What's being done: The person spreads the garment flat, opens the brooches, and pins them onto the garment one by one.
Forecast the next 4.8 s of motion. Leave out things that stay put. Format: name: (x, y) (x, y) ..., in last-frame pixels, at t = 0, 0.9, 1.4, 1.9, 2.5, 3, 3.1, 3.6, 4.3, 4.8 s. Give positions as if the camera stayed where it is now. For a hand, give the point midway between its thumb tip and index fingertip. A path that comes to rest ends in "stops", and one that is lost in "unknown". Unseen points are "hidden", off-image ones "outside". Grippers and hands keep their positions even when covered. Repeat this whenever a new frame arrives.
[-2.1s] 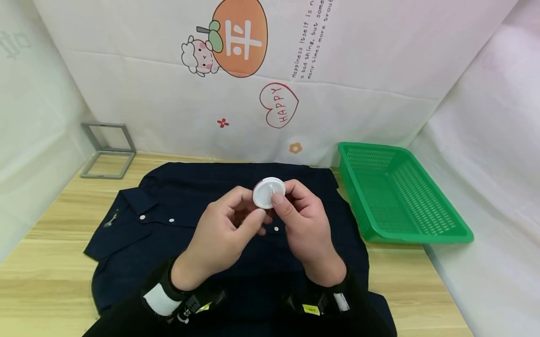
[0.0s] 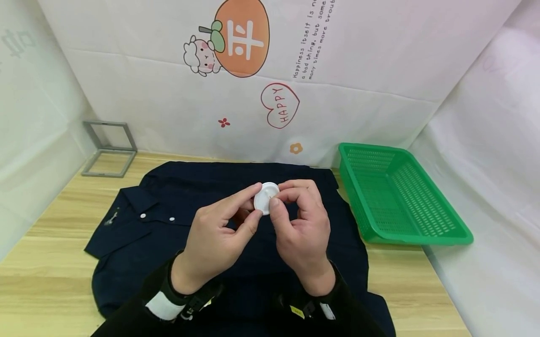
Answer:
round red and white brooch: (267, 198) (259, 192) (248, 200) (251, 205) (247, 209) (246, 214) (246, 217) (230, 215) (214, 219) (208, 226)
left hand: (265, 201) (256, 196) (243, 204) (247, 204) (246, 205) (243, 222) (242, 227) (206, 217) (170, 255) (167, 252)
right hand: (278, 201) (274, 195) (261, 201) (258, 205) (252, 211) (254, 212) (254, 212) (243, 214) (222, 217) (213, 223)

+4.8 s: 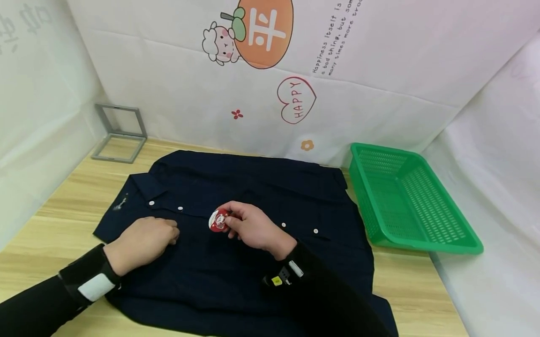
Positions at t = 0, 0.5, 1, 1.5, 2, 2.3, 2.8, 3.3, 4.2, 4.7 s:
round red and white brooch: (219, 220) (205, 224) (193, 221) (186, 223) (182, 221) stops
navy button-up shirt: (245, 246) (240, 253) (235, 253) (232, 253) (231, 254) (231, 254) (232, 254) (231, 255) (229, 259) (230, 260)
left hand: (177, 242) (177, 238) (180, 229) (180, 225) stops
right hand: (224, 217) (211, 219) (199, 217) (192, 218) (188, 219) (188, 220) (187, 219) (183, 220) (184, 228) (185, 228)

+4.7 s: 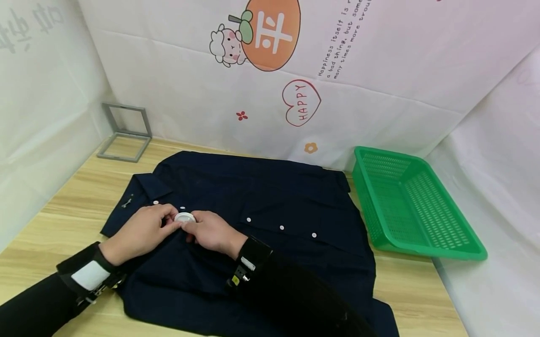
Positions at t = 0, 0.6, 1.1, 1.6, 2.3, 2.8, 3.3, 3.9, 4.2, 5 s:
round red and white brooch: (185, 218) (186, 219) (184, 222) (175, 238) (174, 243) stops
navy button-up shirt: (233, 260) (245, 235) (245, 235) (247, 237) (246, 241) stops
left hand: (185, 223) (185, 224) (184, 223) (182, 236) (172, 256) (159, 267) (181, 245) (190, 232) (201, 206) (208, 179)
right hand: (189, 228) (193, 226) (191, 228) (198, 241) (269, 276) (317, 288) (318, 287) (320, 272) (317, 221) (314, 181)

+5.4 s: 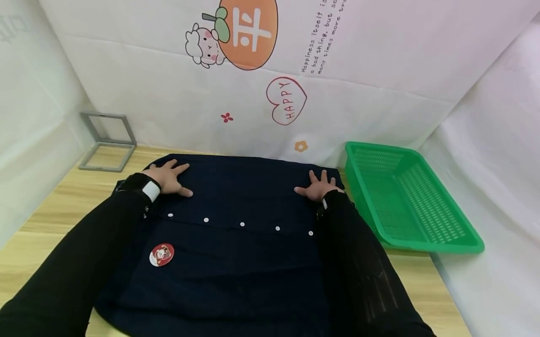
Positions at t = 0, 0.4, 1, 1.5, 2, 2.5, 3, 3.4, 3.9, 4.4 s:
left hand: (194, 181) (182, 178) unknown
right hand: (309, 180) (306, 181) (309, 235) (334, 290) (349, 299) (361, 312) (371, 328) (370, 328) (369, 333) (359, 332)

